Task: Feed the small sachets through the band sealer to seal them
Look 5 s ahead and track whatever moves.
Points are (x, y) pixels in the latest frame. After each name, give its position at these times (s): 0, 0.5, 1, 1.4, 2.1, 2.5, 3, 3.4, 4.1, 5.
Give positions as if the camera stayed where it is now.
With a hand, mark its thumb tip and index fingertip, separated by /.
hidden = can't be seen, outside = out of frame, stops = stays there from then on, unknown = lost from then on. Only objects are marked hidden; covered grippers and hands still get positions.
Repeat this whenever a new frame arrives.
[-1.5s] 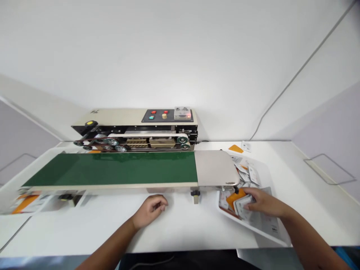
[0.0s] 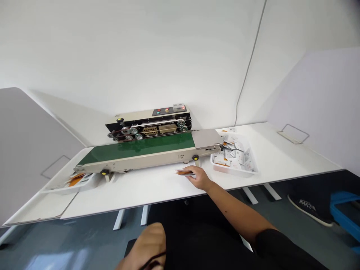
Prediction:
bunch of white and orange sachets: (185, 173) (177, 180) (167, 179) (169, 180) hidden hidden hidden hidden hidden hidden
white printed sachet: hidden hidden hidden hidden (167, 187) (164, 193) (162, 194) (162, 193) (169, 149) (150, 149)
orange sachet: (185, 173) (176, 181) (166, 182) (164, 183) (160, 184) stops
right hand: (187, 176)/(184, 171) (184, 182)/(178, 177) (174, 181)/(167, 178) (171, 185)/(169, 173) (176, 180)/(168, 180) (176, 183)/(170, 182) (178, 190)/(170, 177) (175, 184)/(173, 178) (191, 138)/(192, 136) (185, 139)/(183, 139)

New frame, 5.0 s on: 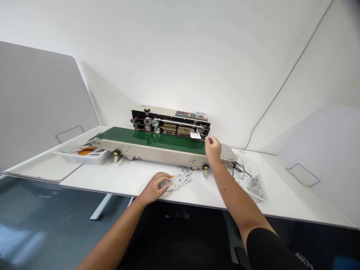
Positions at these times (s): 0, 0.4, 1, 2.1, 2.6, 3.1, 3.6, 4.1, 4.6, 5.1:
white printed sachet: (169, 184) (172, 184) (167, 178) (169, 181) (182, 167) (204, 138) (208, 137) (192, 135) stops
left hand: (169, 185)/(171, 182) (170, 188)/(173, 177) (167, 180)/(167, 169) (164, 176)/(162, 175) (164, 177)/(162, 176) (167, 180)/(166, 180) (168, 182)/(168, 183) (167, 186)/(170, 179) (165, 182)/(169, 178) (160, 179)/(159, 178)
right hand: (203, 143)/(201, 143) (171, 189)/(168, 174) (171, 185)/(170, 174) (176, 183)/(172, 175) (190, 167)/(187, 165) (207, 141)/(205, 139) (209, 139)/(208, 137) (188, 158)/(186, 155) (170, 184)/(169, 176) (167, 190)/(165, 180)

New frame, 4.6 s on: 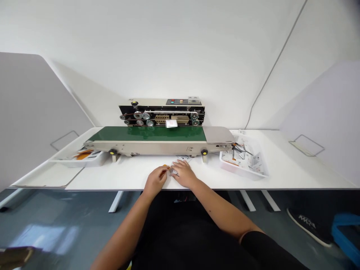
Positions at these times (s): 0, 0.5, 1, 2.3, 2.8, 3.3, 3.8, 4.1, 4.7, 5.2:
orange sachet: (168, 172) (166, 174) (171, 178) (194, 122) (144, 122) stops
white printed sachet: (176, 170) (176, 170) (176, 170) (176, 170) (173, 171) (171, 171) (168, 168) (171, 166) (171, 172) (171, 178)
left hand: (165, 173)/(169, 169) (159, 171)/(159, 170) (164, 175)/(162, 173) (165, 176)/(166, 173) (171, 179)/(171, 169) (170, 176)/(171, 169) (160, 172)/(162, 171) (166, 177)/(169, 173) (162, 173)/(163, 168) (166, 175)/(168, 172)
right hand: (171, 175)/(169, 167) (169, 180)/(165, 172) (174, 171)/(170, 169) (199, 124)/(200, 123) (178, 162)/(171, 155) (175, 171)/(168, 169) (174, 166)/(173, 166) (174, 168)/(172, 159) (173, 171)/(171, 164) (172, 178)/(168, 171)

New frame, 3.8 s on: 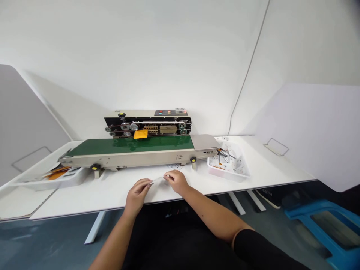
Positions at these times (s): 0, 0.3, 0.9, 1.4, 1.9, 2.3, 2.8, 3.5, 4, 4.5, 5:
white printed sachet: (158, 180) (161, 177) (160, 184) (161, 190) (164, 171) (183, 132) (94, 139) stops
white printed sachet: (173, 181) (173, 181) (173, 181) (173, 181) (173, 181) (173, 181) (173, 181) (174, 179) (162, 186) (162, 191) (182, 136)
left hand: (150, 184)/(152, 183) (156, 189)/(159, 184) (152, 186)/(153, 180) (157, 187)/(158, 184) (152, 185)/(153, 182) (152, 186)/(153, 183) (152, 186)/(154, 184) (153, 186)/(154, 184) (159, 191)/(160, 185) (157, 190)/(155, 186) (157, 191)/(158, 183)
right hand: (164, 177)/(163, 178) (164, 179)/(162, 171) (163, 183)/(161, 175) (163, 190)/(159, 183) (171, 169)/(169, 165) (193, 133)/(192, 132) (182, 137)/(182, 132) (174, 178)/(166, 175) (166, 184)/(163, 180) (166, 191)/(162, 186) (190, 140)/(189, 139)

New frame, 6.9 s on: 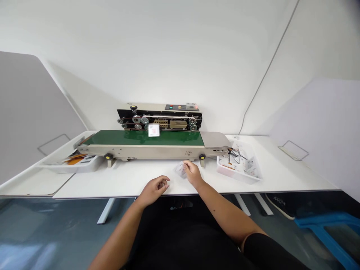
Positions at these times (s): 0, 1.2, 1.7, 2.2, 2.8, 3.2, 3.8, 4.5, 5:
white printed sachet: (181, 170) (174, 185) (169, 181) (168, 179) (169, 165) (200, 127) (196, 126) (174, 129) (174, 129)
left hand: (168, 185)/(169, 182) (167, 184)/(166, 181) (162, 179)/(160, 175) (160, 177)/(158, 174) (167, 186)/(169, 183) stops
right hand: (183, 164)/(180, 165) (173, 182)/(174, 180) (176, 176)/(175, 174) (177, 173)/(177, 170) (174, 165)/(175, 165) (203, 129)/(202, 128) (201, 130)/(200, 126) (199, 128)/(201, 127) (240, 145)/(241, 142)

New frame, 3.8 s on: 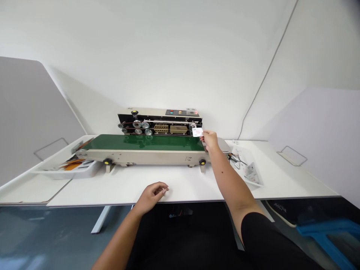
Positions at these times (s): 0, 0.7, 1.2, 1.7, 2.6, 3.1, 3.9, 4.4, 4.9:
white printed sachet: (197, 132) (176, 135) (176, 135) (176, 135) (176, 135) (176, 135) (176, 135) hidden hidden
bunch of white and orange sachets: hidden hidden hidden hidden (237, 144) (186, 176) (172, 185) stops
left hand: (166, 190)/(167, 189) (166, 191)/(167, 190) (168, 191)/(169, 190) (170, 190)/(169, 190) (169, 191)/(170, 191) (167, 189)/(168, 186) (167, 190)/(170, 176) (168, 186)/(167, 177) (163, 185)/(162, 183)
right hand: (202, 135)/(201, 131) (200, 133)/(201, 133) (240, 151)/(241, 147) unknown

